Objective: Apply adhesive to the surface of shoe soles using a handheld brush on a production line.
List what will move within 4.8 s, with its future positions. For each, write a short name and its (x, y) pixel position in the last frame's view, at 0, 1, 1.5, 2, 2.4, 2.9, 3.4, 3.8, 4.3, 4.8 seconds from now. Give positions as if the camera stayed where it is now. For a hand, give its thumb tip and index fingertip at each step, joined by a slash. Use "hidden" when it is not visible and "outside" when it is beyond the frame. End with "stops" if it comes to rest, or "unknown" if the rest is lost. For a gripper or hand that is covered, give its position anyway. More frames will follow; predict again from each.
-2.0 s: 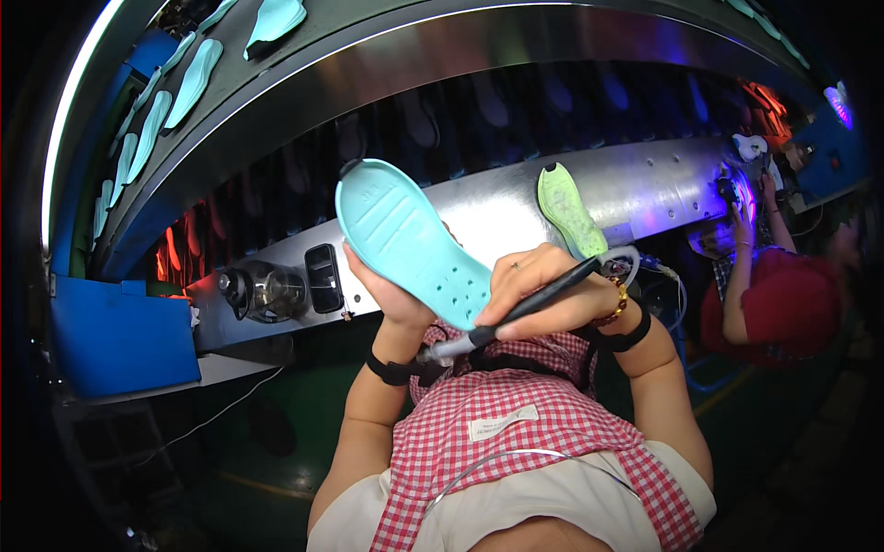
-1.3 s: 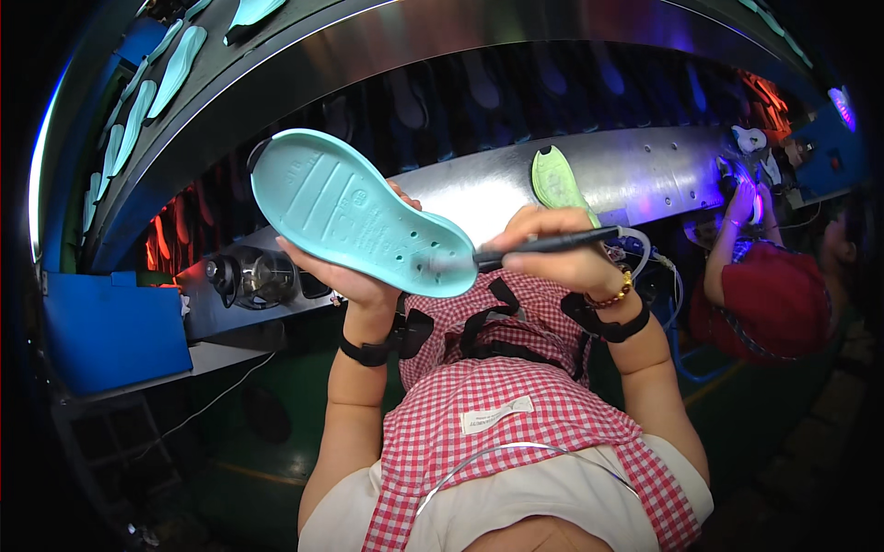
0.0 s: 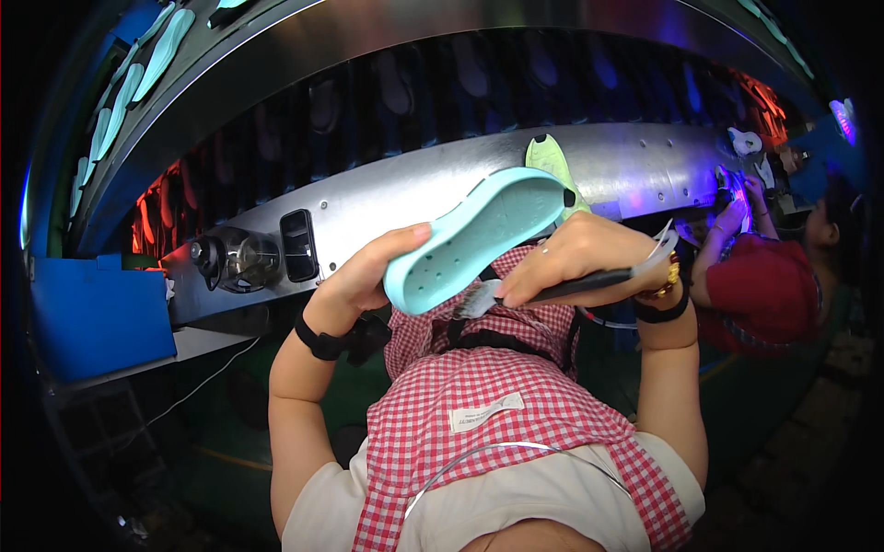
black-handled glue brush: (552, 290) (494, 241) (479, 264) (505, 248) (487, 277) (502, 265) (522, 285) (565, 276) (557, 244) (514, 197)
turquoise shoe sole: (472, 241) (414, 247) (397, 240) (349, 209) (368, 159) (392, 135) (485, 199) (478, 228) (445, 215) (475, 194)
left hand: (423, 223)/(457, 233) (338, 205)/(418, 181) (307, 220)/(392, 175) (248, 212)/(322, 144) (308, 205)/(381, 153) (313, 186)/(386, 141) (418, 187)/(458, 181) (436, 213)/(459, 214) (401, 211)/(428, 210) (445, 200)/(466, 188)
right hand: (540, 308)/(517, 298) (475, 259)/(466, 235) (471, 281)/(457, 259) (501, 283)/(483, 262) (485, 281)/(467, 259) (494, 277)/(472, 256) (520, 297)/(503, 286) (555, 280)/(531, 275) (549, 258)/(533, 242) (489, 199)/(486, 207)

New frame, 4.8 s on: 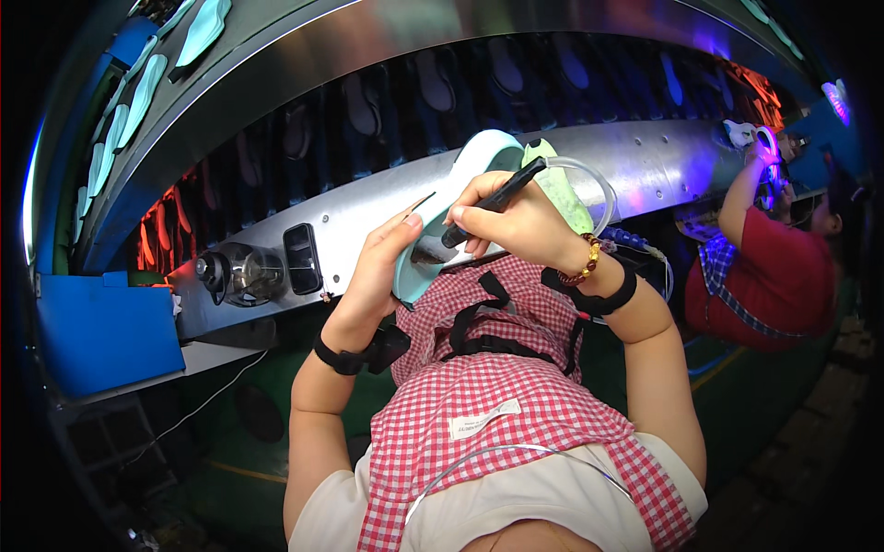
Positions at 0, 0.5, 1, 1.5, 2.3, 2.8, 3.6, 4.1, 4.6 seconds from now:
black-handled glue brush: (481, 211) (480, 202) (506, 249) (475, 275) (468, 288) (497, 203) (472, 265) (554, 176) (522, 285)
turquoise shoe sole: (447, 210) (444, 203) (420, 199) (424, 198) (444, 204) (431, 213) (416, 193) (419, 195) (409, 195)
left hand: (418, 218)/(441, 204) (418, 210)/(441, 197) (369, 207)/(417, 196) (359, 217)/(410, 202) (377, 223)/(416, 212) (384, 222)/(427, 211) (385, 198)/(426, 188) (383, 204)/(438, 189) (365, 212)/(425, 191)
right hand: (457, 216)/(455, 223) (454, 204)/(457, 210) (494, 259)/(483, 241) (476, 289)/(463, 269) (476, 284)/(457, 275) (488, 205)/(483, 183) (480, 277)/(458, 250) (568, 175)/(547, 152) (549, 267)/(511, 251)

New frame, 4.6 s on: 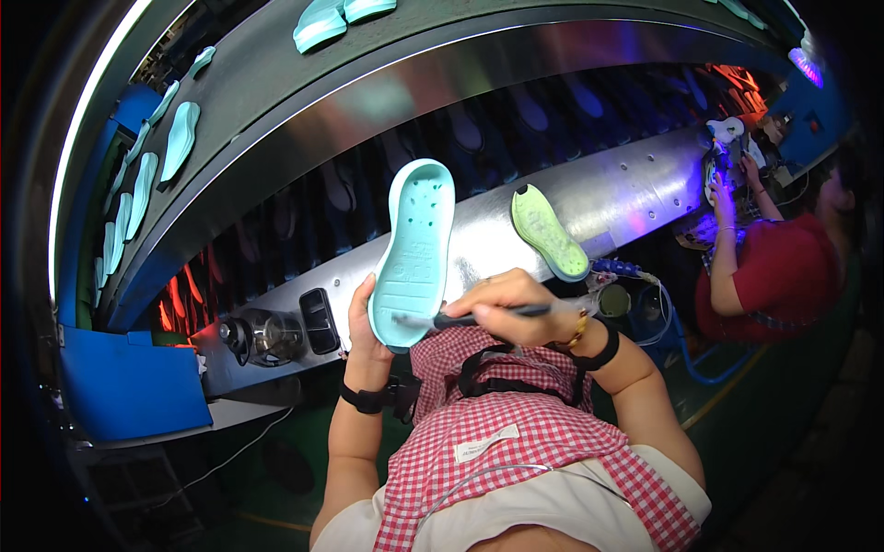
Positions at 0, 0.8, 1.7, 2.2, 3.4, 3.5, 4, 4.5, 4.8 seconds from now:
black-handled glue brush: (472, 317) (589, 224) (649, 213) (615, 242) (412, 325) (439, 347) (423, 297) (436, 344) (435, 318)
turquoise shoe sole: (414, 255) (224, 99) stops
turquoise shoe sole: (319, 23) (319, 23) outside (361, 64) (407, 298) (398, 302) (414, 295) (354, 291) (350, 283)
left hand: (365, 275)/(407, 256) outside outside (347, 53)/(347, 46) (337, 305)/(378, 276) (326, 309)/(368, 280) (331, 302)/(378, 269) (281, 324)/(321, 268) (269, 318)/(314, 257)
right hand: (490, 302)/(463, 294) (629, 222)/(605, 217) (672, 219)/(662, 211) (621, 246)/(619, 236) (407, 336)/(400, 322) (436, 361)/(426, 352) (413, 310)/(404, 294) (436, 363)/(419, 350) (436, 333)/(422, 320)

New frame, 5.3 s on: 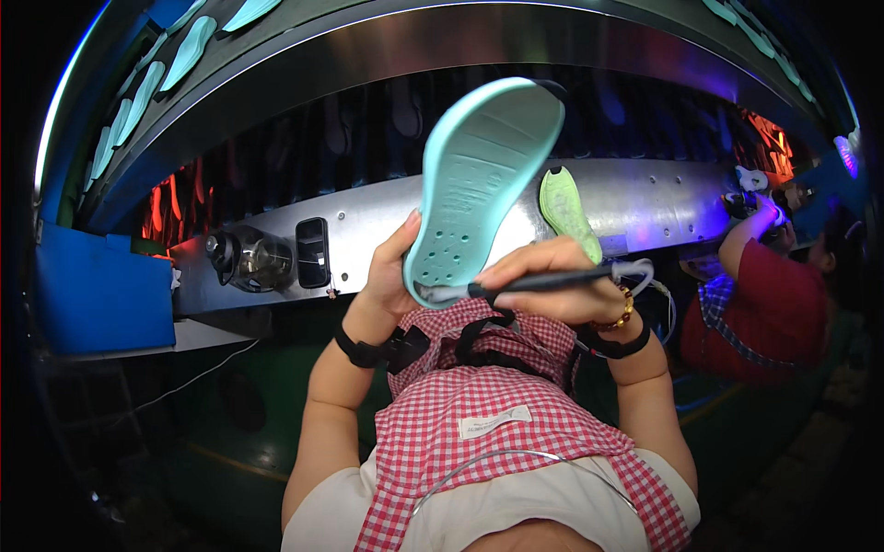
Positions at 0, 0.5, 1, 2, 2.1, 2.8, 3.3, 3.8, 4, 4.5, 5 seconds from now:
black-handled glue brush: (514, 284) (544, 286) (535, 320) (526, 305) (521, 256) (505, 254) (511, 263) (516, 298) (521, 283) (546, 255) (553, 245)
turquoise shoe sole: (477, 186) (476, 254) (439, 258) (413, 225) (407, 212) (405, 185) (413, 161) (448, 165) (488, 222) (484, 232) (458, 218)
left hand: (406, 209)/(452, 196) (424, 232)/(463, 247) (368, 245)/(416, 243) (324, 214)/(411, 171) (310, 207)/(396, 155) (339, 214)/(418, 177) (361, 197)/(423, 165) (377, 172)/(439, 161) (451, 203)/(479, 209) (452, 216)/(471, 219) (418, 215)/(447, 214)
right hand: (503, 303)/(488, 283) (543, 305)/(521, 292) (530, 335)/(518, 321) (513, 324)/(497, 303) (511, 276)/(499, 253) (514, 258)/(498, 242) (506, 274)/(490, 254) (517, 317)/(504, 299) (520, 299)/(505, 292) (555, 267)/(534, 258) (553, 265)/(538, 244)

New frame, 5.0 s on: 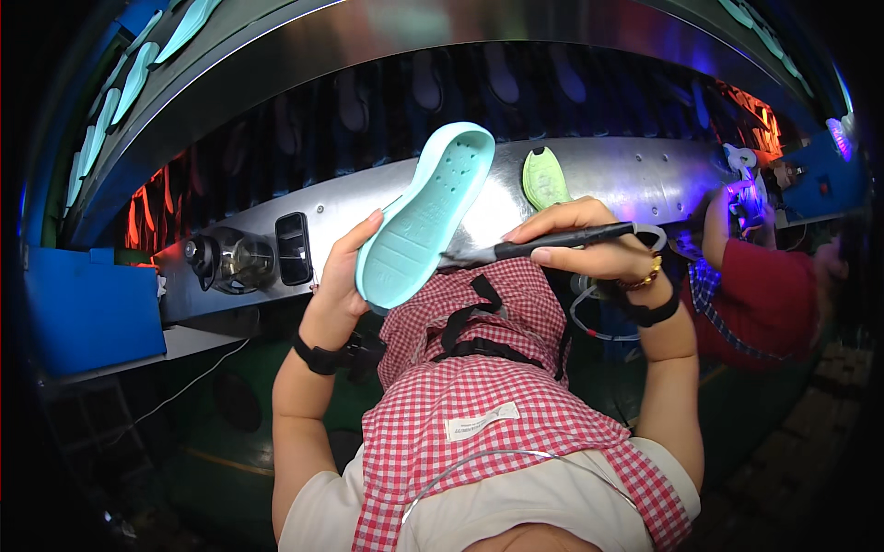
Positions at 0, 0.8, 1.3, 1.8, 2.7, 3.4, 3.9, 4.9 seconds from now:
black-handled glue brush: (532, 246) (515, 272) (666, 216) (627, 229) (602, 234) (605, 224) (601, 234) (603, 238)
turquoise shoe sole: (425, 218) (442, 198) outside stops
light green shoe sole: (547, 185) (547, 185) (547, 185) (535, 186) (527, 162) (531, 158) (531, 160) (527, 150)
left hand: (381, 217)/(415, 213) (396, 211)/(429, 198) (354, 4)/outside (568, 219)/(551, 227) (539, 216)/(537, 210) (541, 212)/(538, 202) (540, 210)/(543, 208) (543, 209)/(540, 201)
right hand: (533, 268)/(515, 245) (497, 267)/(487, 244) (684, 233)/(674, 219) (646, 228)/(629, 222) (621, 224)/(598, 226) (628, 217)/(603, 213) (614, 230)/(594, 222) (613, 239)/(598, 223)

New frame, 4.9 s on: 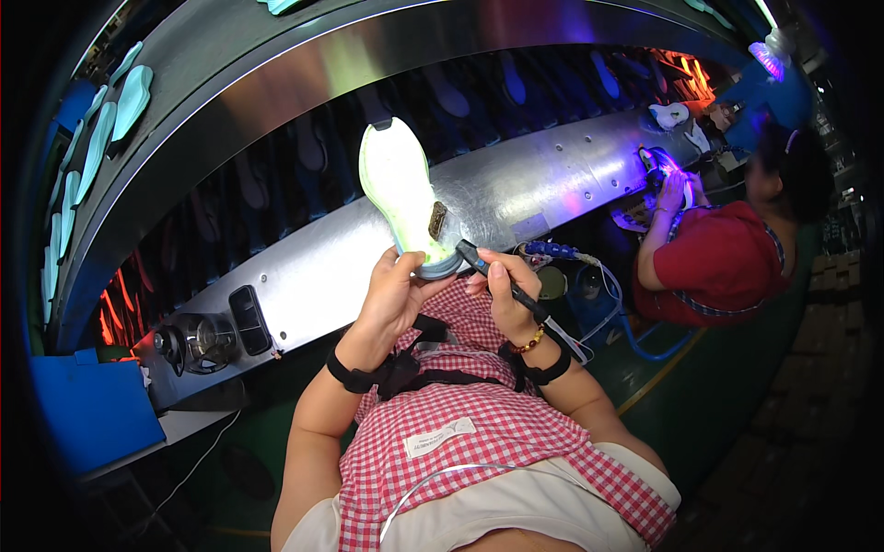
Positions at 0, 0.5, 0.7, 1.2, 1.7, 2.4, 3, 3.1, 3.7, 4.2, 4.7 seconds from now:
black-handled glue brush: (486, 268) (489, 271) (507, 259) (505, 236) (507, 241) (475, 254) (484, 249) (484, 247) (456, 273) (479, 260) (477, 267)
light green shoe sole: (405, 197) (420, 208) (429, 219) (433, 207) (456, 197) stops
left hand: (422, 254)/(426, 243) (419, 266)/(432, 258) (416, 269)/(435, 267) (442, 236)/(453, 239) (474, 241)/(480, 233) (440, 241)/(448, 239) (452, 254)/(455, 254) (453, 261)/(455, 262) (389, 262)/(399, 277) (425, 258)/(442, 245) (426, 269)/(449, 246)
right hand: (496, 266)/(481, 253) (491, 282)/(486, 264) (512, 270)/(505, 253) (533, 231)/(508, 224) (525, 240)/(505, 228) (485, 256)/(470, 241) (499, 248)/(479, 236) (501, 247)/(481, 234) (466, 296)/(456, 283) (496, 279)/(477, 269) (496, 283)/(478, 274)

